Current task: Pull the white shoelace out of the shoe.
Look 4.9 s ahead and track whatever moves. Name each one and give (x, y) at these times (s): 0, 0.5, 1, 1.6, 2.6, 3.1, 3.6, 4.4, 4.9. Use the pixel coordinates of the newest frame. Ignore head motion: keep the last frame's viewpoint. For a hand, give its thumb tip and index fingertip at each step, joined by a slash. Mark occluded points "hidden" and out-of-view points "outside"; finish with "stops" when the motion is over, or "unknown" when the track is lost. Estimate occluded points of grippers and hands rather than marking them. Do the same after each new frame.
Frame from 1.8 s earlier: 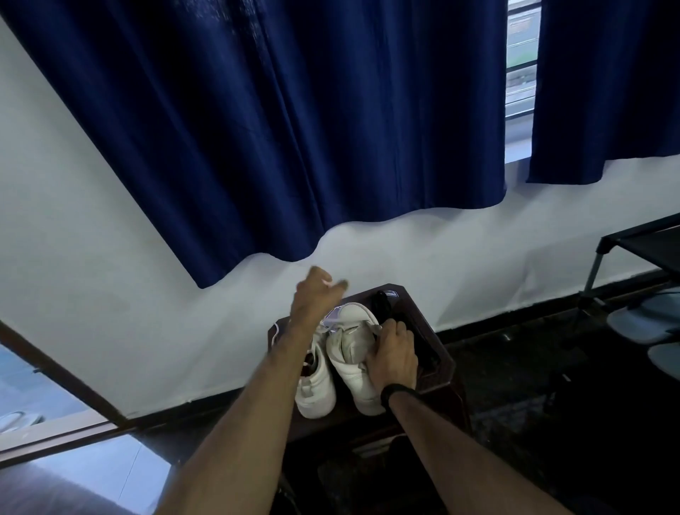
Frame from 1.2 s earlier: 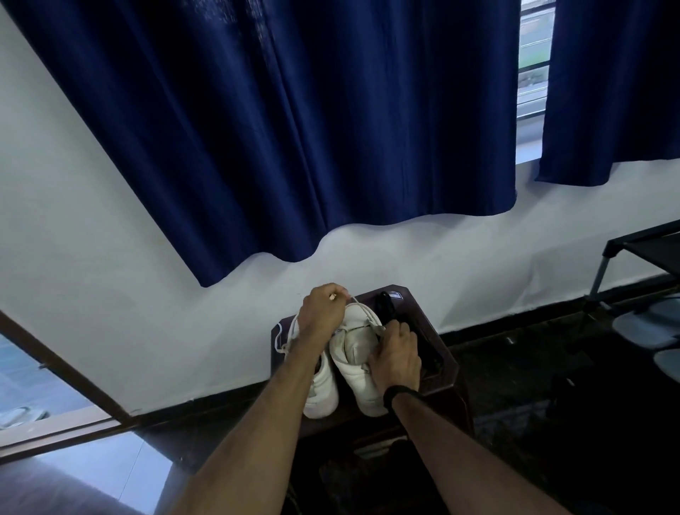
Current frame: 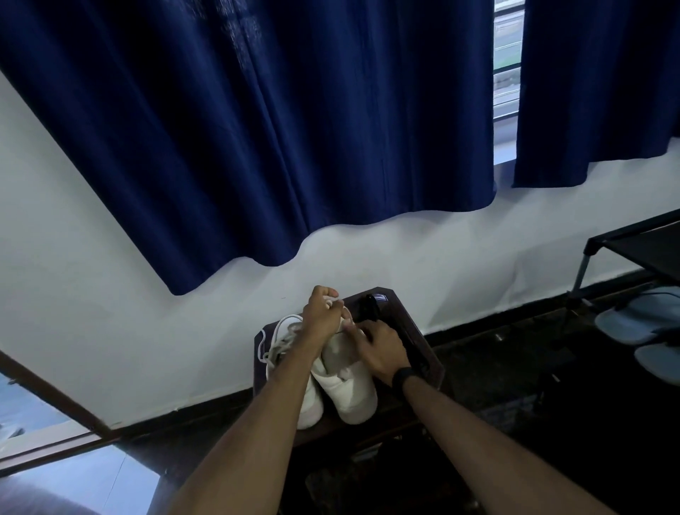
white shoelace: (338, 308) (309, 293) (308, 326) (311, 282) (304, 281) (296, 277) (315, 303) (309, 305) (272, 251)
left hand: (337, 304)/(336, 297) (306, 287)/(307, 280) (310, 333)/(307, 328) (307, 310)/(318, 311) (297, 281)/(312, 284) (274, 252)/(290, 250) (309, 313)/(324, 310) (301, 310)/(308, 301) (250, 221)/(263, 214)
right hand: (349, 323)/(354, 338) (344, 320)/(345, 326) (326, 327)/(329, 327) (327, 280)/(318, 268) (330, 285)/(321, 274) (317, 254)/(307, 265) (315, 269)/(306, 274) (328, 311)/(332, 319) (273, 271)/(281, 262)

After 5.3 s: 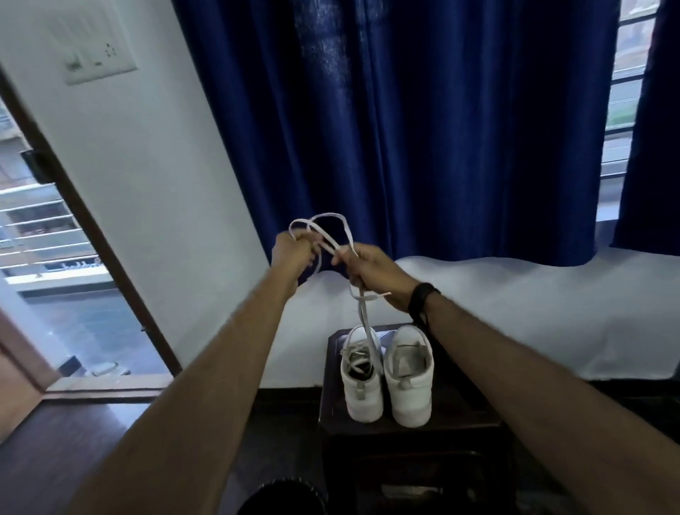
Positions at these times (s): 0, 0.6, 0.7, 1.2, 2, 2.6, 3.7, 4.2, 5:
white shoelace: (342, 250) (249, 413) (248, 437) outside hidden hidden hidden hidden hidden
white shoelace: (358, 358) (358, 358) (358, 358) (358, 358) (353, 352) (358, 354) (350, 349) (374, 339) (370, 364)
left hand: (308, 247)/(322, 243) (239, 358)/(262, 383) (251, 397)/(257, 407) (256, 500)/(256, 508) (340, 334)/(339, 344) (347, 358)/(339, 369) (337, 339)/(333, 319) (364, 355)/(357, 365) (356, 358)/(359, 355)
right hand: (343, 248)/(335, 266) (259, 383)/(263, 383) (253, 413)/(257, 410) (271, 504)/(272, 505) (357, 335)/(361, 328) (376, 344)/(379, 326) (370, 354)/(366, 338) (377, 317)/(378, 309) (369, 345)/(376, 347)

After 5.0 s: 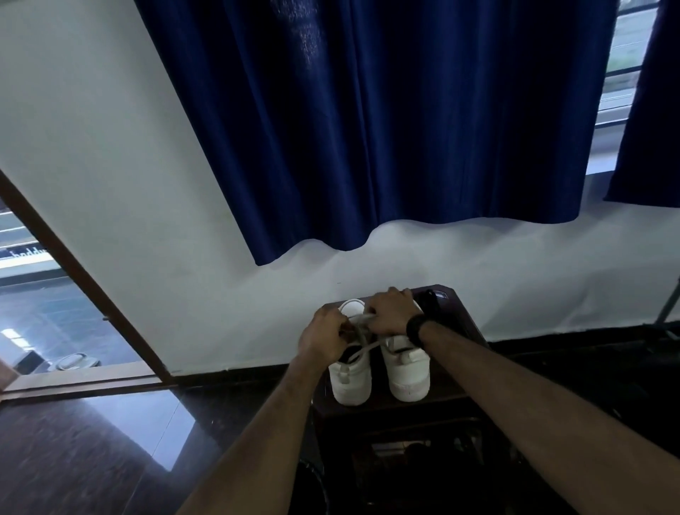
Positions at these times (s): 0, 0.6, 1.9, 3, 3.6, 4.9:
white shoelace: (363, 340) (370, 317) (328, 324) (339, 326) stops
left hand: (347, 335)/(350, 331) (352, 334)/(356, 335) (313, 290)/(317, 298) (326, 318)/(303, 302) (333, 336)/(331, 328) (329, 336)/(327, 327)
right hand: (361, 320)/(369, 321) (372, 297)/(381, 277) (368, 337)/(373, 337) (368, 336)/(376, 340) (354, 330)/(356, 329) (341, 326)/(343, 324)

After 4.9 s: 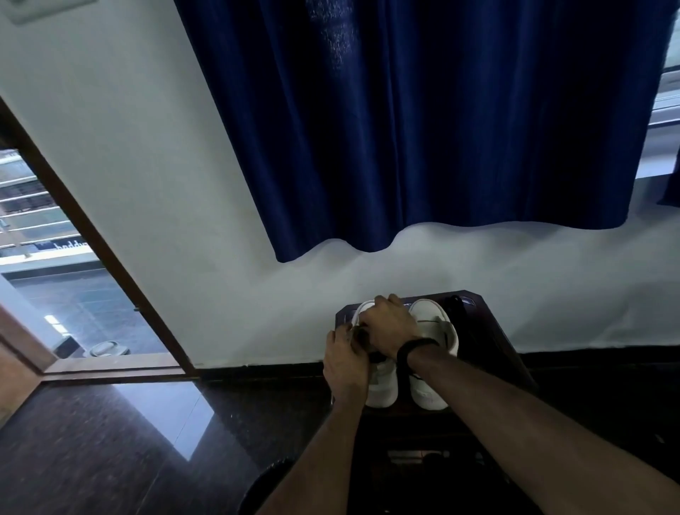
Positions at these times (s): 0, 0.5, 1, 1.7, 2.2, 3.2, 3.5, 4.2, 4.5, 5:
white shoelace: (357, 329) (356, 328) (425, 260) (382, 322) (381, 320) (385, 318) (367, 313) (390, 325) (370, 299) (349, 346)
left hand: (352, 337)/(349, 328) (352, 335)/(350, 329) (353, 336)/(350, 329) (371, 328)/(377, 332) (376, 315)/(381, 324) (388, 317)/(384, 326) (371, 291)/(372, 304) (390, 332)/(394, 324) (343, 289)/(354, 285) (301, 301)/(281, 298)
right hand: (364, 328)/(366, 326) (365, 330)/(360, 323) (431, 265)/(431, 270) (392, 328)/(401, 330) (395, 330)/(398, 329) (400, 325)/(403, 317) (403, 323)/(407, 323) stops

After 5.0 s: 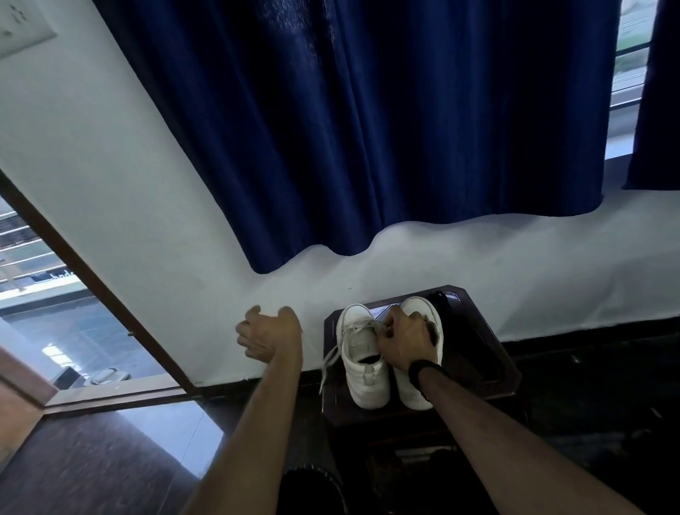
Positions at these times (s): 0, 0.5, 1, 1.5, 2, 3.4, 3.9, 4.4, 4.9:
white shoelace: (334, 353) (348, 327) (357, 321) (363, 320) (363, 293) (368, 320) (359, 310) (428, 313) (437, 312)
left hand: (282, 312)/(263, 311) (351, 351)/(342, 336) (345, 352)/(340, 340) (346, 350)/(339, 340) (343, 353)/(340, 342) (341, 357)/(340, 348) (340, 357)/(338, 348) (349, 351)/(351, 328) (365, 333)/(363, 337)
right hand: (382, 324)/(389, 327) (364, 329)/(355, 310) (367, 307)/(367, 313) (384, 305)/(379, 291) (383, 276)/(384, 267) (366, 295)/(361, 297) (357, 292)/(356, 295) (368, 335)/(377, 338) (380, 335)/(385, 337)

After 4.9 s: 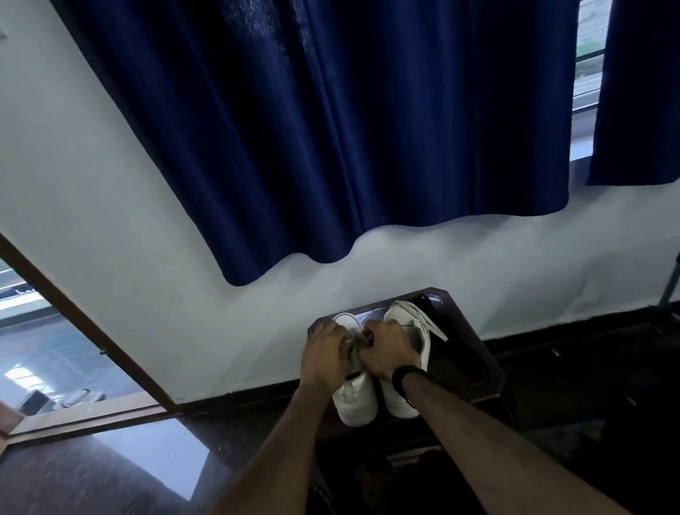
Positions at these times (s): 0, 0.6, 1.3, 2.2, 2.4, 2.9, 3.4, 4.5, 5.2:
white shoelace: (420, 316) (413, 320) (355, 337) (359, 335) (350, 335) (322, 357) (337, 341) (352, 299) (348, 306)
left hand: (349, 342)/(347, 345) (337, 326)/(343, 334) (356, 341)/(353, 332) (349, 341)/(349, 345) (331, 326)/(337, 326) (268, 322)/(246, 325) (334, 358)/(331, 348) (331, 360)/(328, 355) (330, 360)/(328, 356)
right hand: (364, 343)/(369, 345) (367, 342)/(376, 345) (366, 341)/(373, 344) (365, 341)/(373, 344) (364, 339)/(373, 343) (364, 339)/(374, 344) (356, 346)/(349, 328) (365, 278)/(363, 281) (373, 285)/(374, 278)

